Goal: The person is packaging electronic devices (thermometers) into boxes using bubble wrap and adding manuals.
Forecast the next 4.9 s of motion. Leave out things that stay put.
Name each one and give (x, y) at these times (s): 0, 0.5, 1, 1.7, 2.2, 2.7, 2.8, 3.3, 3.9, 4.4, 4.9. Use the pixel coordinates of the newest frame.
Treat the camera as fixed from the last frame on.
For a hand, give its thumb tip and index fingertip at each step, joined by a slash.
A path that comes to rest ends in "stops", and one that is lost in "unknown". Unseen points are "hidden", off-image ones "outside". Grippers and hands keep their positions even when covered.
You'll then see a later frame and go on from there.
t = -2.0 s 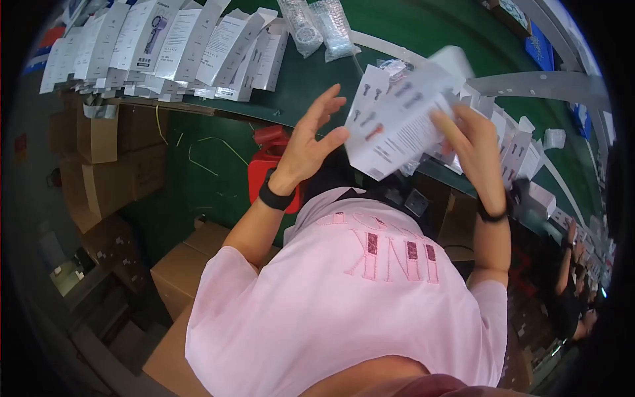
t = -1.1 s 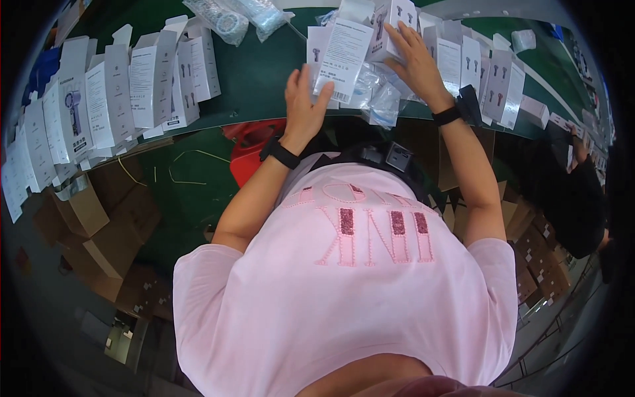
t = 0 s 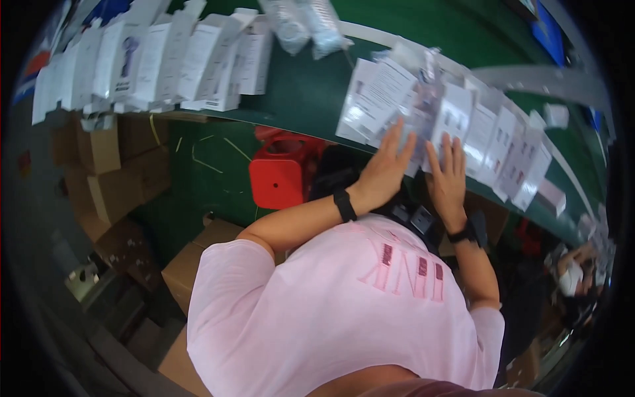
white product box: (451, 117) (413, 97) (413, 97) (438, 124) (445, 132) (498, 210) (487, 196) (450, 225) (327, 145) (320, 140) (405, 202)
bubble-wrapped blue device: (288, 25) (284, 13) (330, 59) (435, 161) (517, 206) (570, 216) (564, 188) (519, 197) (332, 138) (326, 114) hidden
small clear accessory bag: hidden hidden hidden hidden hidden hidden hidden hidden hidden (473, 59) (457, 168)
left hand: (396, 164)/(412, 135) (315, 34)/(278, 19) (284, 133)/(287, 71) (353, 208)/(390, 153) (459, 134)/(427, 78) (453, 245)/(493, 166) (467, 231)/(468, 157) (458, 180)/(469, 175) (283, 129)/(295, 113) (274, 92)/(316, 83) (402, 122)/(435, 146)
right hand: (437, 173)/(430, 143) (405, 102)/(415, 21) (361, 73)/outside (476, 224)/(536, 121) (554, 200)/(551, 179) (606, 226)/(603, 191) (607, 200)/(598, 159) (572, 164)/(560, 132) (471, 47)/(465, 37) (482, 45)/(479, 41) (475, 167)/(483, 161)

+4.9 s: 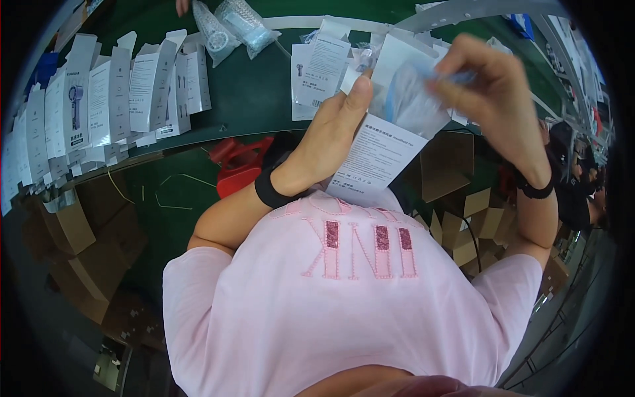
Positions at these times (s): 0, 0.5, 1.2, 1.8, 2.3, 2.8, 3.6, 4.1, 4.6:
white product box: (382, 149) (378, 165) (420, 193) (523, 141) (512, 108) stops
bubble-wrapped blue device: hidden hidden hidden (506, 52) (506, 52) (486, 46) (525, 180) (325, 205) (470, 174)
bubble-wrapped blue device: hidden hidden hidden (459, 18) (459, 18) outside (451, 138) (254, 136) (234, 100)
left hand: (357, 75)/(389, 92) (376, 174)/(354, 77) (422, 186)/(423, 141) (513, 144)/(478, 79) outside outside (411, 192)/(401, 122) (269, 156)/(297, 109) (245, 119)/(225, 113)
right hand: (432, 90)/(436, 83) (365, 178)/(367, 136) (453, 181)/(448, 157) (529, 142)/(537, 132) (515, 77)/(533, 76) (469, 44)/(469, 31) (492, 169)/(508, 133) (332, 224)/(324, 195) (418, 108)/(473, 65)

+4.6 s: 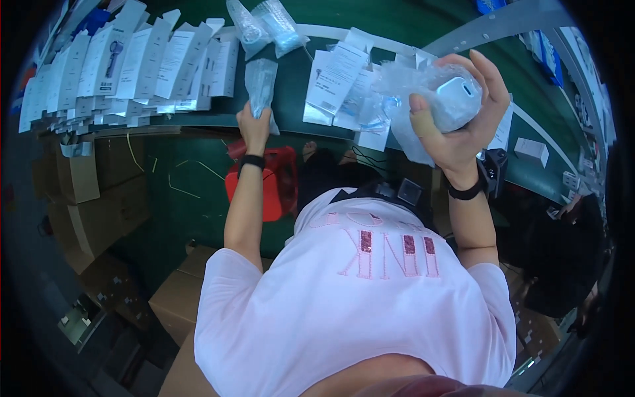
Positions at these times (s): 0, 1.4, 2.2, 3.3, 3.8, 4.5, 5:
white product box: (337, 77) (337, 77) (383, 107) (393, 162) (413, 178) (375, 134) (304, 105)
bubble-wrapped blue device: (437, 101) (438, 133) (447, 135) (539, 122) (407, 97) (350, 92) (297, 65)
bubble-wrapped blue device: (260, 89) (273, 89) stops
left hand: (266, 110)/(250, 101) (393, 125)/(366, 88) (371, 159)/(340, 83) (411, 113)/(402, 119) (399, 134)/(405, 142) (359, 102)/(375, 100) (273, 67)/(293, 66)
right hand: (415, 93)/(468, 47) (476, 118)/(461, 106) (419, 154)/(420, 133) (569, 121)/(560, 106) (480, 104)/(443, 96) (406, 137)/(396, 124) (432, 48)/(435, 44)

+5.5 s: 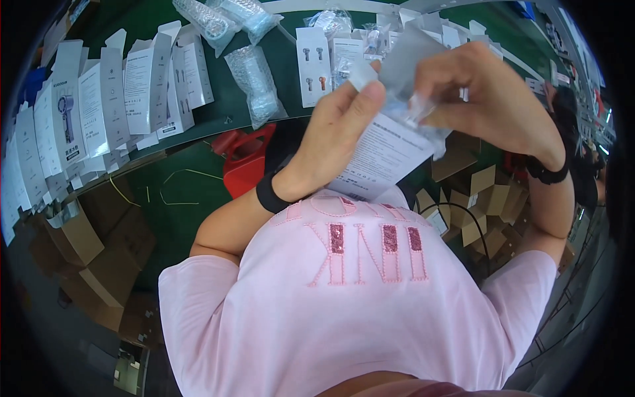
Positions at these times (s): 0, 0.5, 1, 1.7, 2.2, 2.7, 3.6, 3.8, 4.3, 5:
white product box: (385, 149) (382, 157) (428, 161) (514, 173) (518, 170) (515, 161) (557, 75) hidden hidden hidden
bubble-wrapped blue device: (255, 85) (255, 85) (255, 85) (255, 85) (255, 85) (255, 85) (239, 90) (254, 76) (339, 94) (390, 110)
left hand: (369, 81)/(388, 82) (389, 146)/(370, 71) (424, 175)/(442, 123) (508, 186)/(515, 142) (518, 170)/(516, 134) (517, 158)/(517, 137) (257, 84)/(222, 90) (270, 81)/(245, 74) (358, 138)/(325, 68) (383, 144)/(410, 93)
right hand: (426, 103)/(423, 94) (439, 181)/(401, 159) (478, 128)/(454, 89) (535, 176)/(523, 139) (532, 165)/(527, 151) (521, 167)/(521, 144) (558, 85)/(561, 81) (546, 75)/(551, 55) (381, 135)/(353, 120) (433, 162)/(434, 38)

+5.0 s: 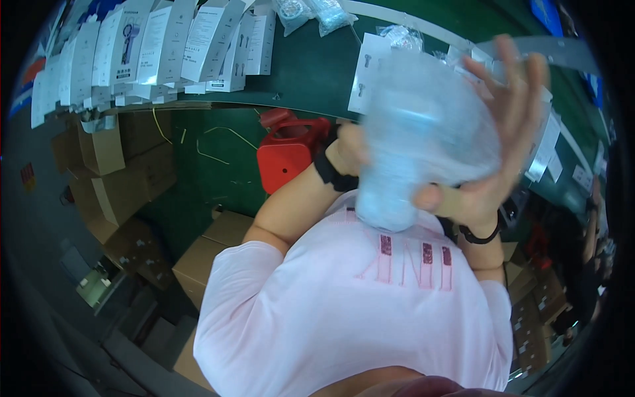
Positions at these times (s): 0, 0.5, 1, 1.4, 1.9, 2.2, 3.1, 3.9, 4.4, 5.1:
white product box: (367, 71) (374, 74) (354, 93) (371, 116) (313, 91) (303, 128) (413, 156) (271, 140) (320, 133) (425, 198)
bubble-wrapped blue device: (417, 134) (450, 163) (458, 163) (438, 148) (423, 126) (469, 114) (485, 103) (261, 117) (318, 87) hidden
small clear accessory bag: hidden hidden hidden hidden hidden (356, 73) (356, 73) (346, 77) (317, 2) hidden
left hand: (399, 166)/(447, 127) (385, 71)/(354, 54) (358, 130)/(343, 70) (347, 159)/(350, 63) (323, 49)/(335, 71) (318, 76)/(333, 93) (394, 116)/(403, 93) (226, 130)/(249, 107) (268, 98)/(292, 65) (436, 196)/(442, 95)
right hand: (429, 196)/(478, 70) (464, 131)/(449, 105) (478, 122)/(467, 104) (422, 156)/(403, 131) (427, 58)/(416, 61) (508, 57)/(489, 47) (489, 23)/(483, 9) (356, 75)/(358, 54) outside (473, 168)/(457, 160)

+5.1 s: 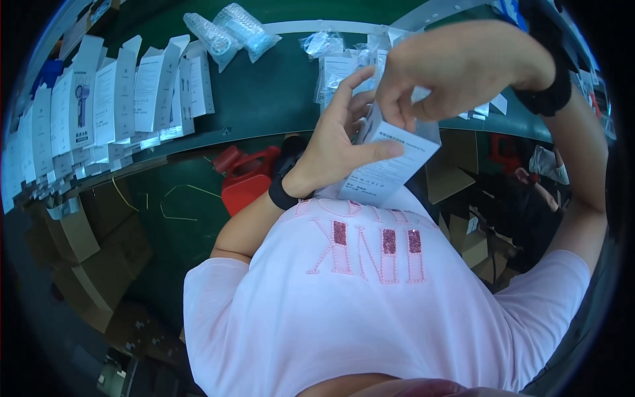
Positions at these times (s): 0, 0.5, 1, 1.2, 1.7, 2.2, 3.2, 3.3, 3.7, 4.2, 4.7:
white product box: (389, 159) (400, 145) (425, 150) (458, 154) (530, 125) (521, 112) hidden hidden hidden hidden hidden
bubble-wrapped blue device: (246, 30) (246, 30) (246, 30) (246, 30) (246, 30) (246, 30) (320, 71) (316, 80) (317, 89) (453, 135) (464, 149)
left hand: (397, 151)/(369, 72) (391, 164)/(383, 94) (429, 147)/(426, 103) (456, 160)/(459, 118) (312, 83)/(289, 76) (263, 79)/(232, 87) (282, 135)/(308, 83) (272, 142)/(311, 88) (291, 153)/(306, 100) (412, 107)/(383, 73) (414, 67)/(391, 55)
right hand: (416, 112)/(401, 113) (427, 110)/(415, 63) (447, 142)/(440, 122) (464, 165)/(468, 129) (529, 120)/(542, 129) (513, 102)/(531, 98) (371, 39)/outside (362, 50)/(353, 11) (372, 91)/(393, 5) (484, 102)/(472, 98) (475, 124)/(461, 107)

